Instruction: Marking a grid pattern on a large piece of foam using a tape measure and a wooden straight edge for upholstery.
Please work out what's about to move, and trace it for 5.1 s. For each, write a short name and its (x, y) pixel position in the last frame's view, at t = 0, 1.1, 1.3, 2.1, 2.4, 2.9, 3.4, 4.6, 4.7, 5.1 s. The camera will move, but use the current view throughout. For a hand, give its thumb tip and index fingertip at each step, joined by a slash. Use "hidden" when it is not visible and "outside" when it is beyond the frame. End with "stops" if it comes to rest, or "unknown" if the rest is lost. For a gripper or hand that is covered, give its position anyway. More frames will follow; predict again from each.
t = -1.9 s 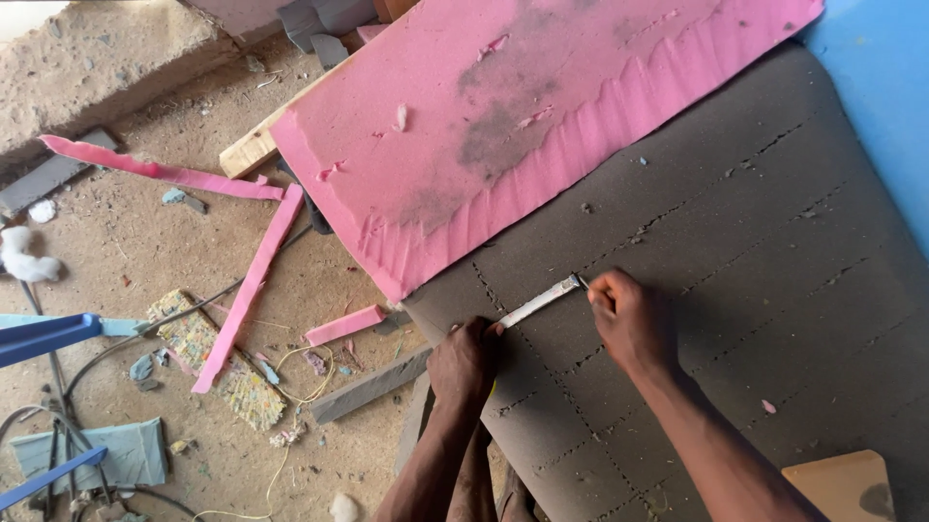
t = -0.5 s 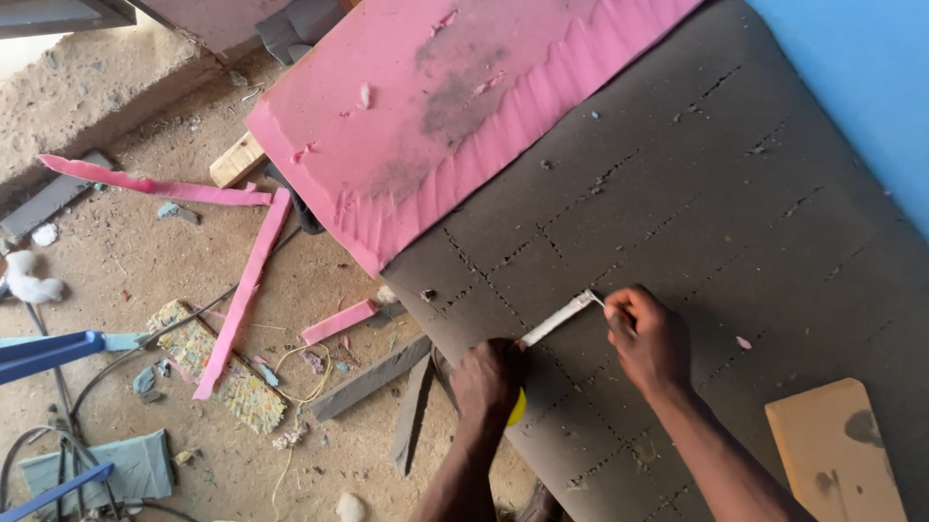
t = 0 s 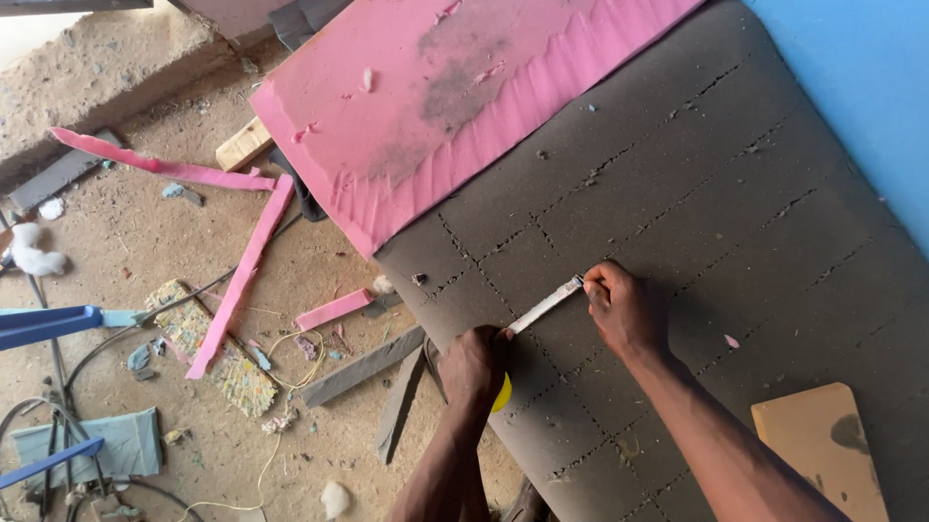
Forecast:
yellow tape measure: (498, 390) (531, 450) (550, 462) (595, 520) (598, 520) outside (376, 485) (532, 461) (564, 473) outside
small metal nail: (584, 280) (677, 384) (677, 392) (680, 405) (681, 404) (698, 436) (668, 418) hidden hidden hidden
left hand: (514, 329)/(506, 353) (557, 387)/(539, 411) (571, 398)/(556, 417) (609, 453)/(601, 459) (611, 453)/(602, 460) (612, 465)/(597, 462) (412, 436)/(390, 452) (582, 432)/(559, 357) (615, 429)/(574, 358) (635, 463)/(584, 391)
right hand: (590, 289)/(585, 292) (688, 393)/(680, 392) (692, 405)/(683, 396) (694, 415)/(689, 416) (696, 416)/(691, 417) (711, 451)/(706, 452) (682, 434)/(672, 424) (624, 448)/(606, 434) (594, 428)/(584, 435) (580, 486)/(571, 466)

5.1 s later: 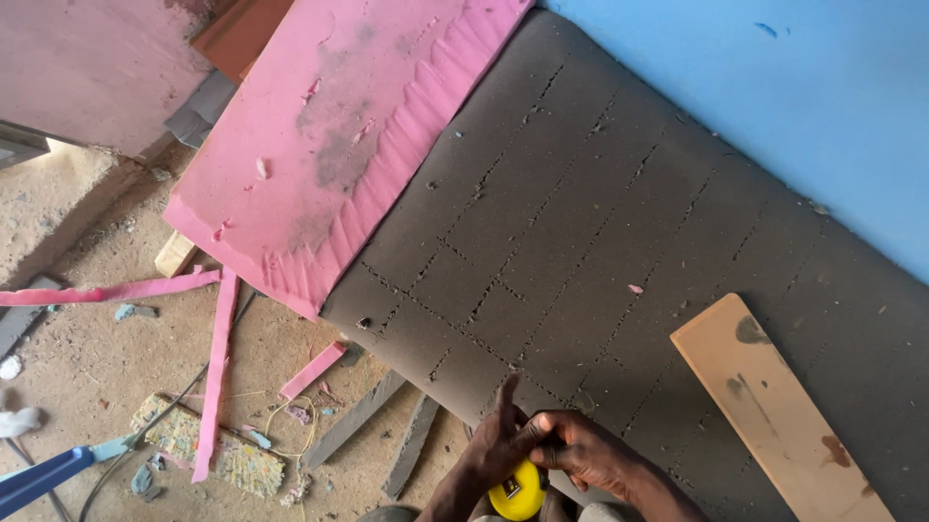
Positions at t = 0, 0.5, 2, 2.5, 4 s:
yellow tape measure: (517, 490) outside (557, 507) (463, 484) outside
left hand: (550, 418)/(517, 372) (619, 476)/(619, 491) (529, 455)/(522, 433) (464, 519)/(443, 477) outside
right hand: (526, 451)/(520, 437) (687, 411)/(695, 419) (565, 499)/(544, 431) (481, 494)/(469, 461) outside

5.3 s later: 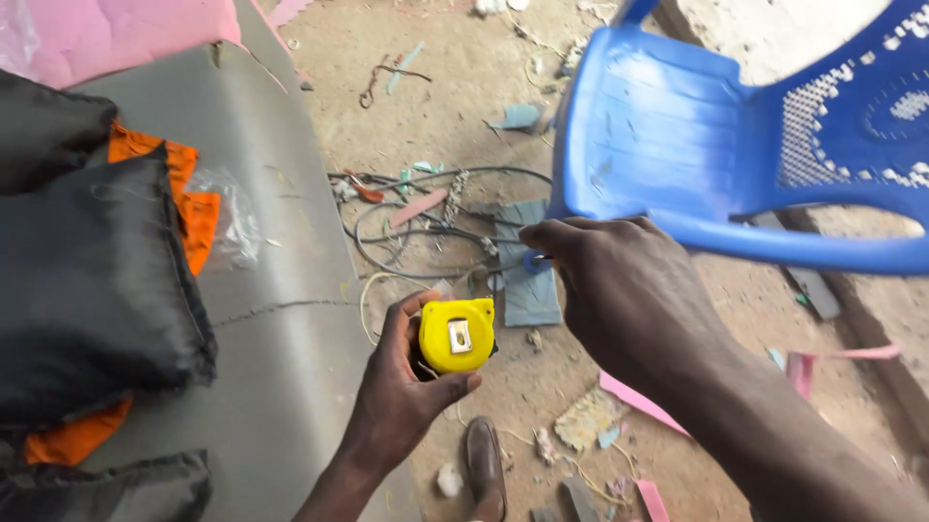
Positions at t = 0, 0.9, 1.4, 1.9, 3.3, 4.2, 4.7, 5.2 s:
yellow tape measure: (457, 335) outside outside (294, 267) (379, 392) (324, 348) (191, 245) (140, 239)
left hand: (485, 382)/(444, 300) outside outside (301, 240)/(314, 247) (428, 347)/(439, 376) (359, 304)/(388, 331) (206, 168)/(273, 187) (135, 193)/(198, 159)
right hand: (557, 256)/(516, 234) outside outside (335, 258)/(346, 248) (441, 330)/(444, 340) (386, 289)/(383, 285) (233, 167)/(216, 173) (141, 182)/(150, 192)

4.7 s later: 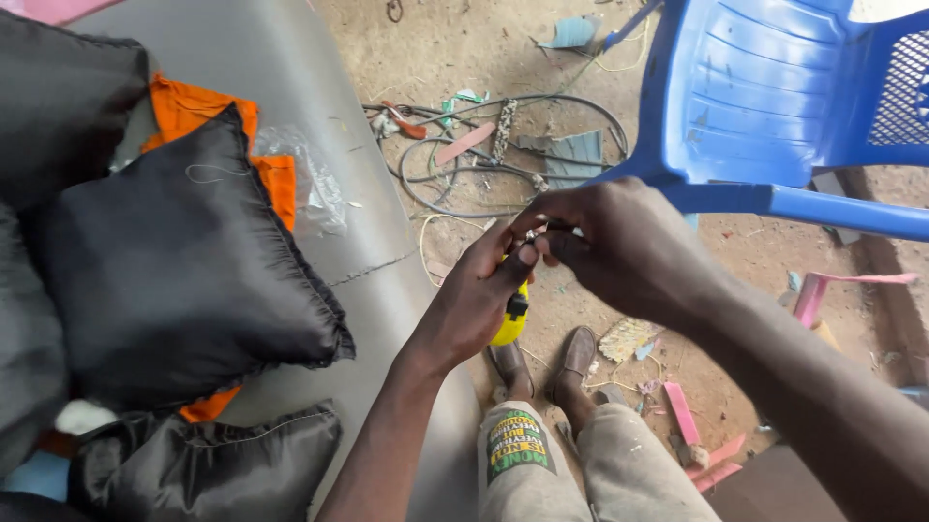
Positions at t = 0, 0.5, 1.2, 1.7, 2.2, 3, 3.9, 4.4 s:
yellow tape measure: (509, 310) (441, 298) (402, 1) outside outside outside hidden outside
left hand: (534, 247)/(551, 240) (445, 262)/(435, 195) outside outside outside outside unknown
right hand: (547, 239)/(514, 237) (440, 248)/(436, 250) outside outside outside outside unknown

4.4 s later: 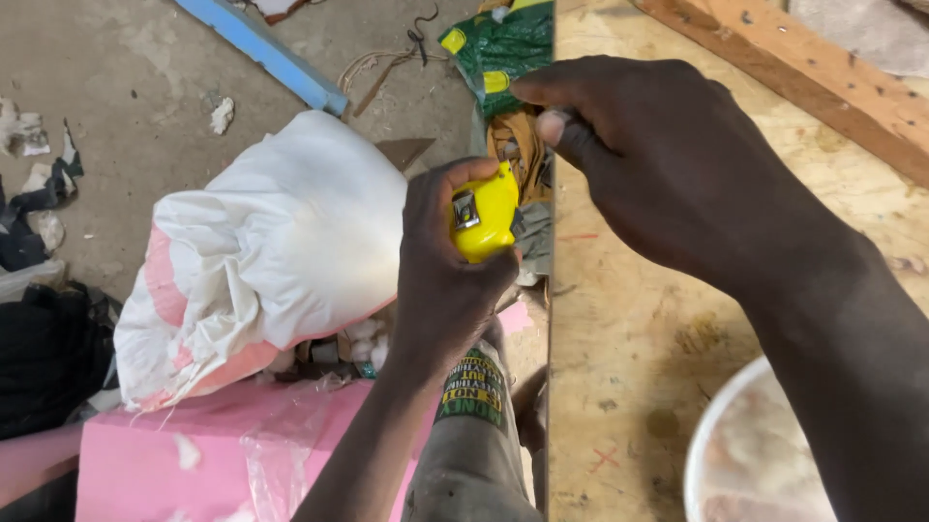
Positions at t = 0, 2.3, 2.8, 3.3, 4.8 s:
left hand: (512, 254)/(492, 173) outside (364, 124)/(382, 81) outside outside
right hand: (541, 126)/(515, 88) outside outside outside outside

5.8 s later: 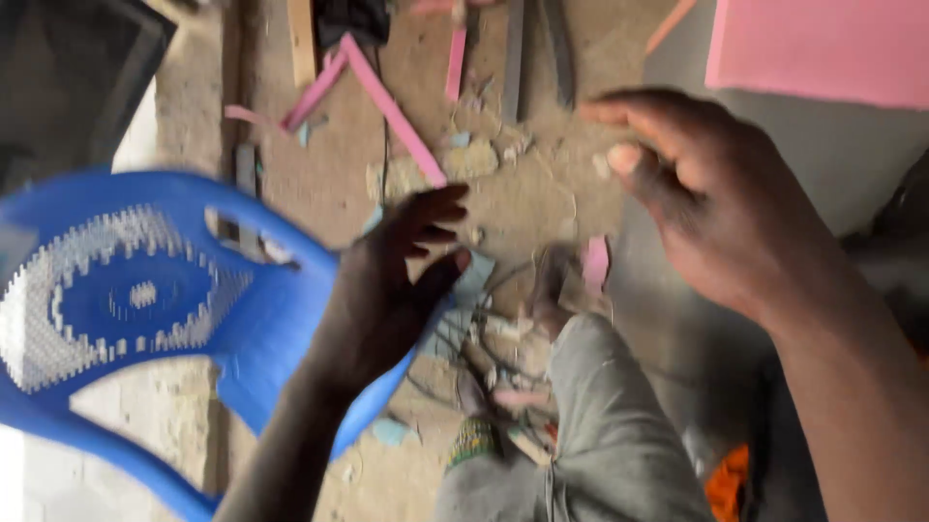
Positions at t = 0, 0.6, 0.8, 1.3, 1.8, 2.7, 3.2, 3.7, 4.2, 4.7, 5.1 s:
left hand: (469, 257)/(462, 197) outside outside outside outside outside outside outside outside outside outside
right hand: (612, 154)/(588, 111) outside outside outside unknown

